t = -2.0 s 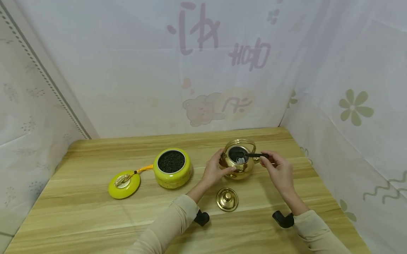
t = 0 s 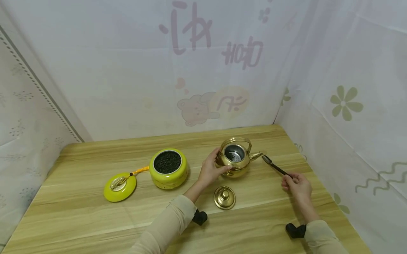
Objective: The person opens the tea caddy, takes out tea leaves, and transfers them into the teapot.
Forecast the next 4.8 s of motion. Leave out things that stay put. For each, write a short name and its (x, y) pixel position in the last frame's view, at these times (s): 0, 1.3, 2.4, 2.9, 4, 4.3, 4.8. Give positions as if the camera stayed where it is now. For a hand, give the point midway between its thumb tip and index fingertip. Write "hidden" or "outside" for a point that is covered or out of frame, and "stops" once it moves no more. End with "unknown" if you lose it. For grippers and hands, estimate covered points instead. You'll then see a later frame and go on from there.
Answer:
gold teapot lid: (225, 198) (225, 198) (224, 198) (238, 189) (235, 152) stops
right hand: (283, 176) (254, 181) (219, 198) (233, 189) (233, 151) stops

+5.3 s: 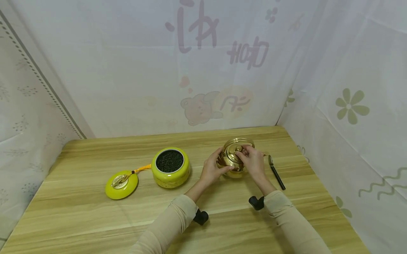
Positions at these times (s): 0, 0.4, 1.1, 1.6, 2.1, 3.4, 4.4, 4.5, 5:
yellow tea caddy lid with tassel: (121, 184) (121, 184) (121, 184) (121, 184) (121, 184) (122, 185) (124, 180) (124, 176) (142, 158)
left hand: (224, 157) (224, 157) (224, 157) (219, 160) (196, 185) (113, 182) (114, 175) (113, 171) (131, 153)
right hand: (233, 150) (233, 150) (233, 150) (235, 154) (207, 162) (176, 164) stops

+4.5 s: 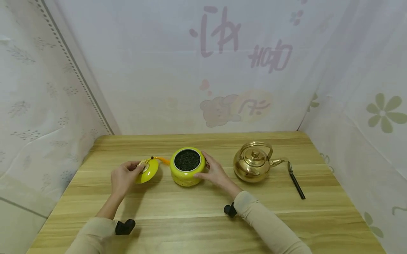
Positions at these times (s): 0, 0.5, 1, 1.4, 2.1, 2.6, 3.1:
yellow tea caddy lid with tassel: (145, 171) (161, 155) (183, 155) (187, 157) stops
left hand: (136, 165) (152, 150) (176, 148) (182, 151) (183, 153) stops

